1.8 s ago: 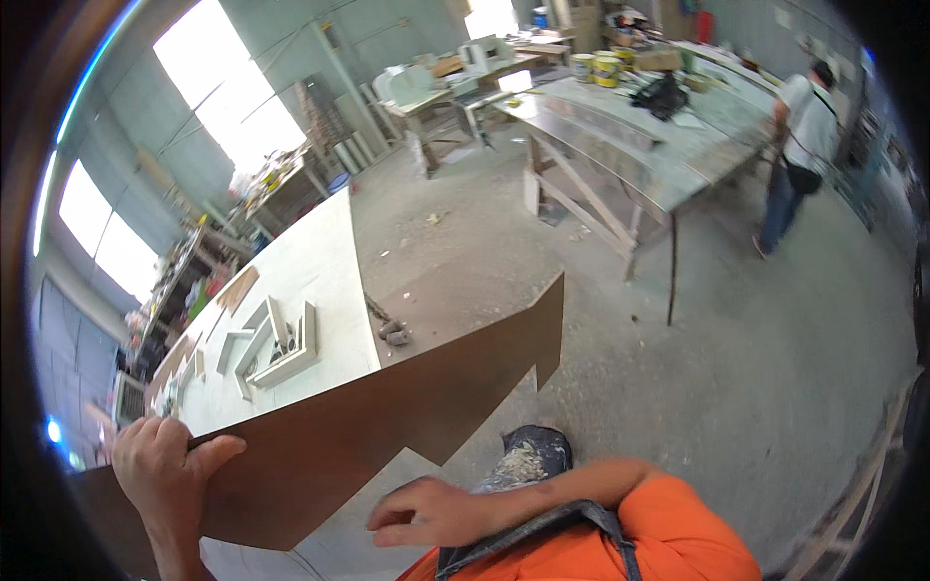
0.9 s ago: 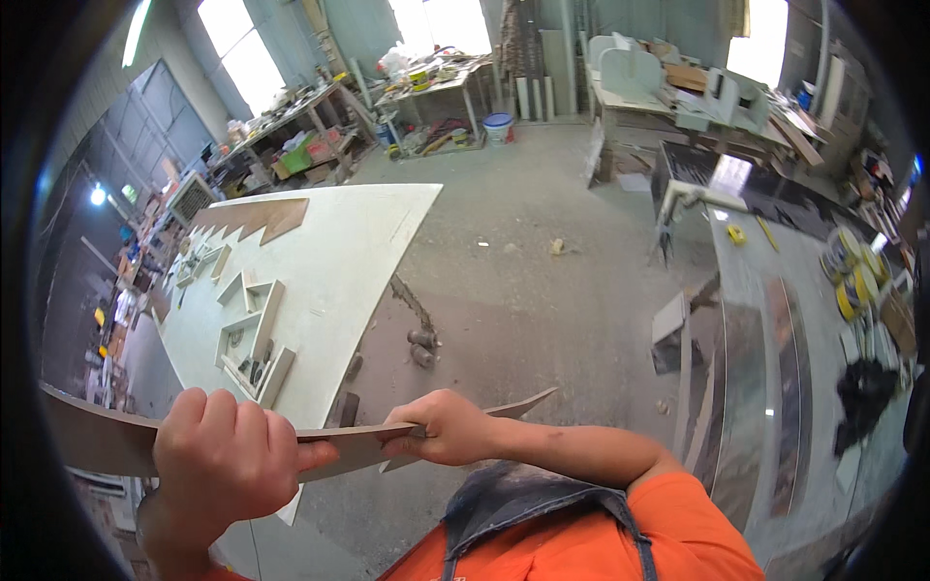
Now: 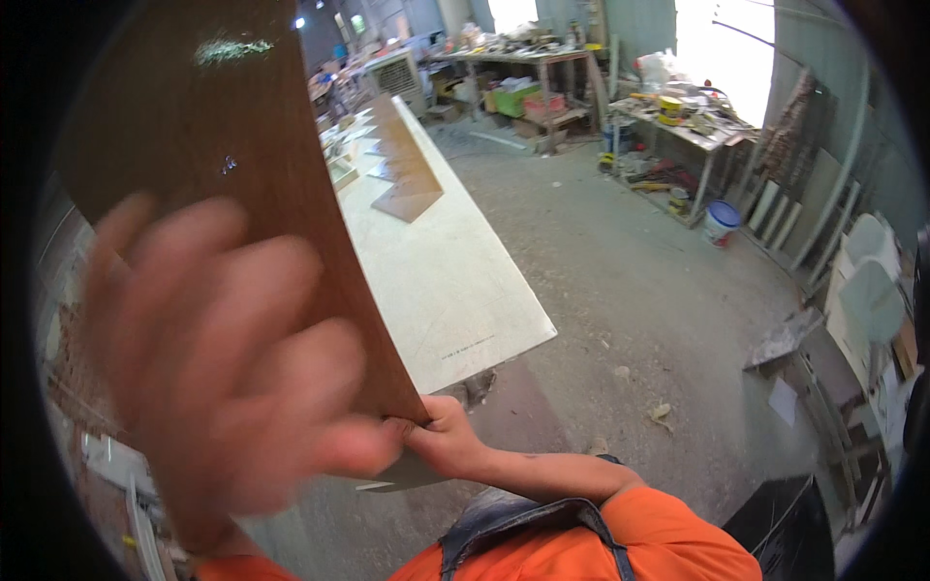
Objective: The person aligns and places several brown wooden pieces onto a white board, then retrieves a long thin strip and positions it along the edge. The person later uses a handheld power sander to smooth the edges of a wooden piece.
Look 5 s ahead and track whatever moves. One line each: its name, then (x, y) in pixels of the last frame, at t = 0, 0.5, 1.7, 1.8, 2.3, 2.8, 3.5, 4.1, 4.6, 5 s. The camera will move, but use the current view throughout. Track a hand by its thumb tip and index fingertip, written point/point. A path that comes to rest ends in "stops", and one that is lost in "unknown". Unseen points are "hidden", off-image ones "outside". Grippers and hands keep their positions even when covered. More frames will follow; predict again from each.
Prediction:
brown zigzag-cut panel: (341, 312) (397, 325) (453, 340) (457, 344) (456, 349) (457, 353) (455, 354) (456, 356) (456, 356) (459, 349)
left hand: (364, 431)/(250, 331) (371, 540)/(363, 545) (435, 508)/(457, 514) (441, 508)/(463, 515) (439, 509)/(460, 516) (443, 510)/(466, 519) (438, 510)/(460, 516) (442, 509)/(462, 516) (447, 513)/(467, 519) (454, 513)/(474, 517)
right hand: (390, 420)/(382, 412) (454, 321)/(435, 318) (489, 349)/(487, 367) (492, 351)/(491, 369) (488, 355)/(492, 372) (489, 360)/(492, 376) (485, 360)/(489, 376) (487, 361)/(494, 380) (502, 368)/(515, 381) (519, 358)/(538, 358)

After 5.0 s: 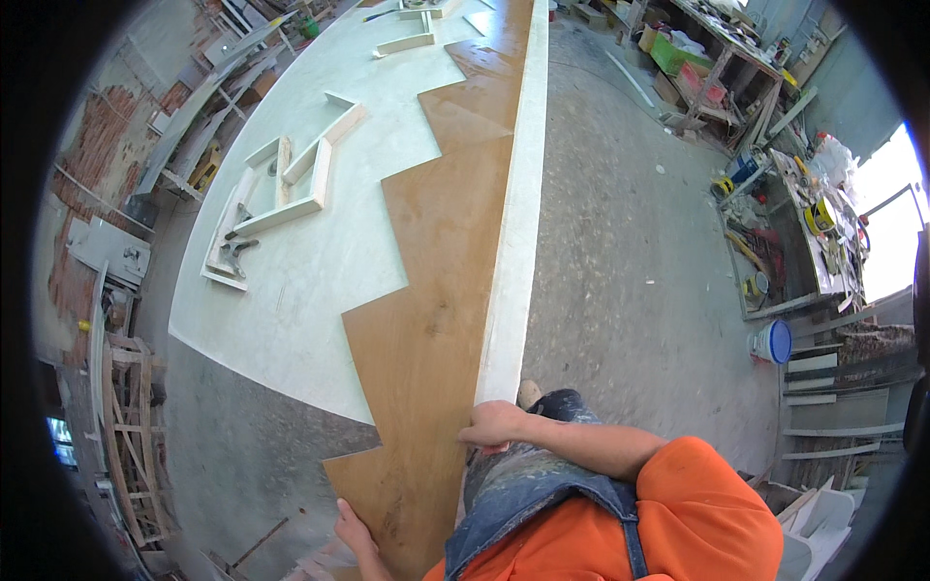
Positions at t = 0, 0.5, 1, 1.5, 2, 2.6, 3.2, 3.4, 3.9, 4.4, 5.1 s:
right hand: (462, 438)/(483, 441) (486, 305)/(493, 276) (484, 310)/(490, 277) (482, 310)/(492, 277) (487, 304)/(494, 275) (488, 306)/(492, 277) (487, 305)/(490, 276) (488, 305)/(492, 276) (511, 198)/(524, 180) (516, 154)/(522, 141) (519, 156)/(525, 145)

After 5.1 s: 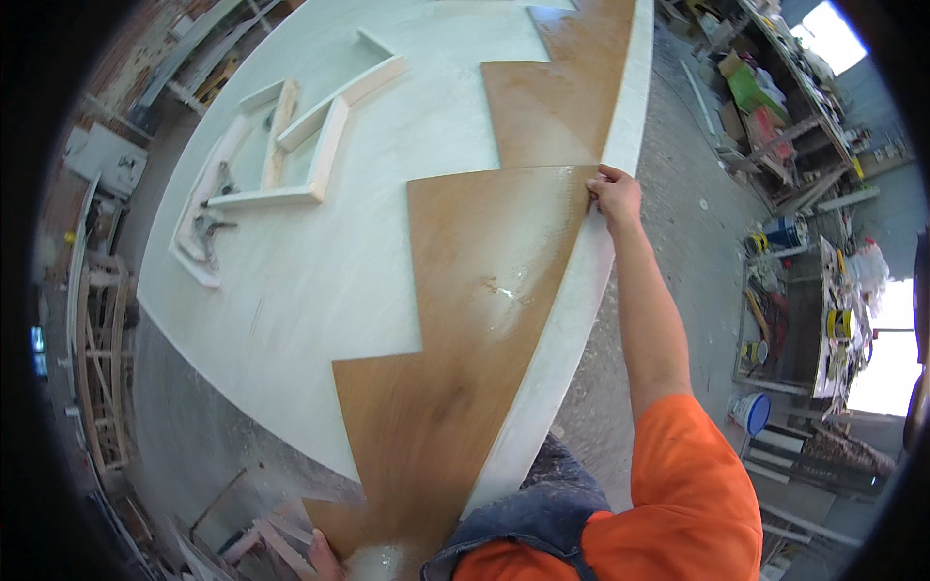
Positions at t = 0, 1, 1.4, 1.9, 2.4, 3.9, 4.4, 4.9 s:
brown zigzag-cut panel: (433, 404) (426, 462) (423, 455) (422, 429) (427, 455) (422, 465) stops
left hand: (316, 525)/(329, 529) (326, 529)/(340, 536) (329, 532)/(336, 535) (320, 544)/(321, 545) outside outside outside outside
right hand: (591, 184)/(599, 170) (606, 160)/(609, 149) (597, 168)/(597, 157) (590, 176)/(596, 165) (602, 158)/(602, 151) (607, 220)/(614, 197) (600, 442)/(601, 432) (582, 494)/(582, 494)

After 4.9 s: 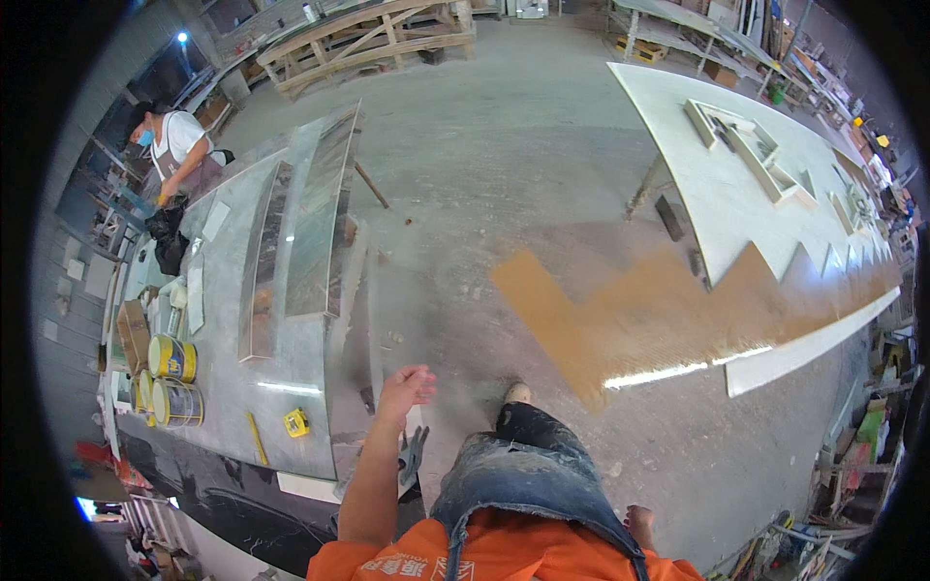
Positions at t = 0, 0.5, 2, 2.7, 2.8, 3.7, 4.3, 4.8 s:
left hand: (423, 372)/(427, 371) (380, 307)/(383, 311) (426, 110)/(423, 112) (541, 60)/(539, 62) (564, 54)/(562, 57) (680, 73)/(678, 73) (733, 91)/(731, 91) (787, 109)/(785, 110)
right hand: (630, 505)/(626, 506) (577, 448)/(575, 447) (549, 186)/(551, 195) (601, 77)/(602, 85) (616, 79)/(617, 87) (728, 87)/(728, 92) (790, 110)/(790, 114) (809, 137)/(807, 142)

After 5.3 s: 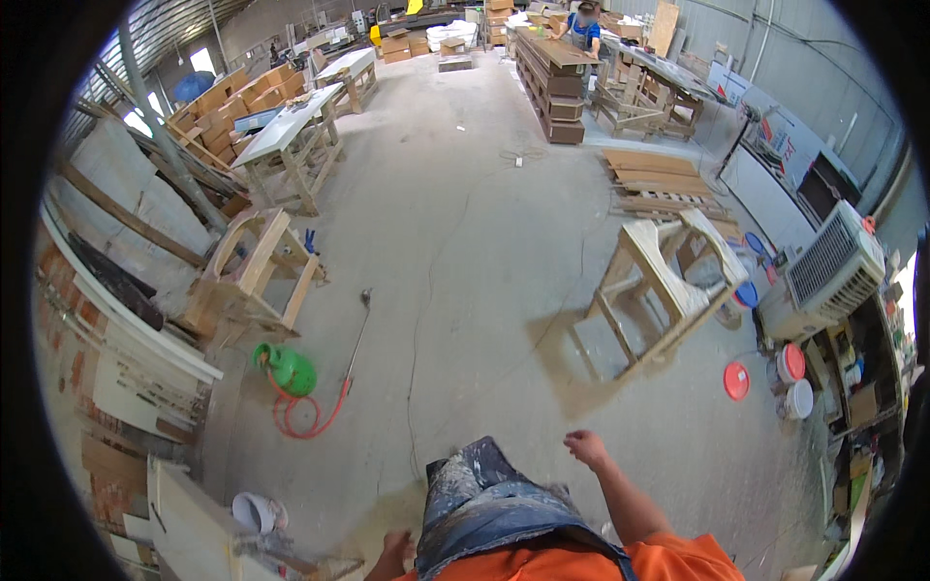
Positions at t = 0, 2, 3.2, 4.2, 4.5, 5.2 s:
left hand: (411, 530)/(416, 536) (383, 128)/(385, 130) (397, 91)/(397, 93) (370, 56)/(370, 58) (356, 60)/(356, 63) (342, 63)/(343, 65)
right hand: (566, 442)/(568, 439) (455, 107)/(457, 108) (430, 56)/(430, 57) (395, 52)/(395, 53) (378, 53)/(378, 53) (337, 61)/(336, 62)

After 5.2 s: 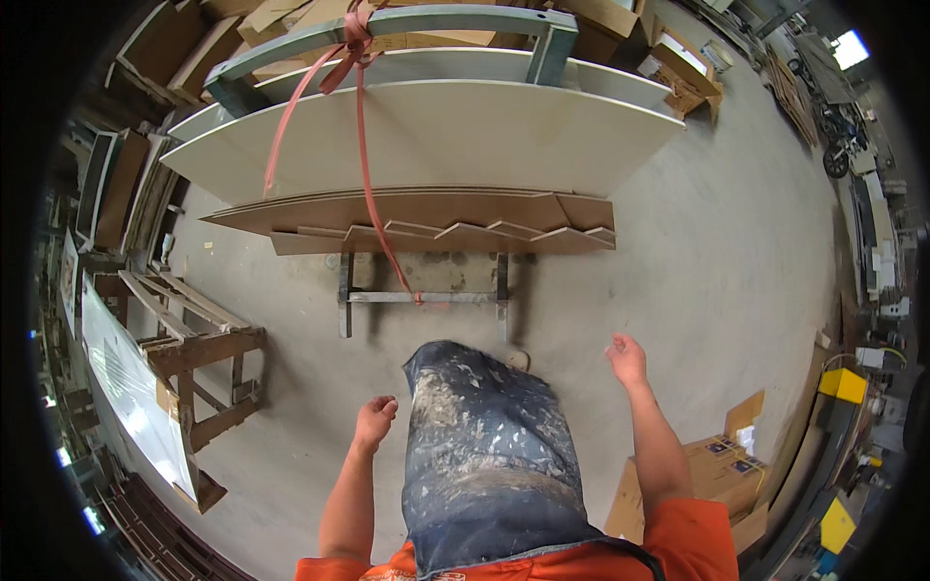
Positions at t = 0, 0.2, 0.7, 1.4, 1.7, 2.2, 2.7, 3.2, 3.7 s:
brown zigzag-cut panel: (443, 241) (443, 241) (443, 241) (426, 261) (423, 264) (429, 278) (468, 292) (554, 307) (592, 356)
left hand: (393, 403)/(393, 400) (411, 356)/(413, 358) (414, 261)/(422, 263) (380, 258)/(387, 250) (366, 261)/(370, 249) (378, 278)/(384, 268) (442, 287)/(457, 286) (554, 303)/(570, 300) (597, 336)/(609, 322)
right hand: (606, 349)/(614, 335) (595, 314)/(603, 297) (565, 250)/(572, 227) (572, 251)/(575, 260) (569, 281)/(570, 266) (583, 288)/(585, 279) (683, 312)/(685, 303) (811, 372)/(810, 364) (834, 446)/(840, 437)

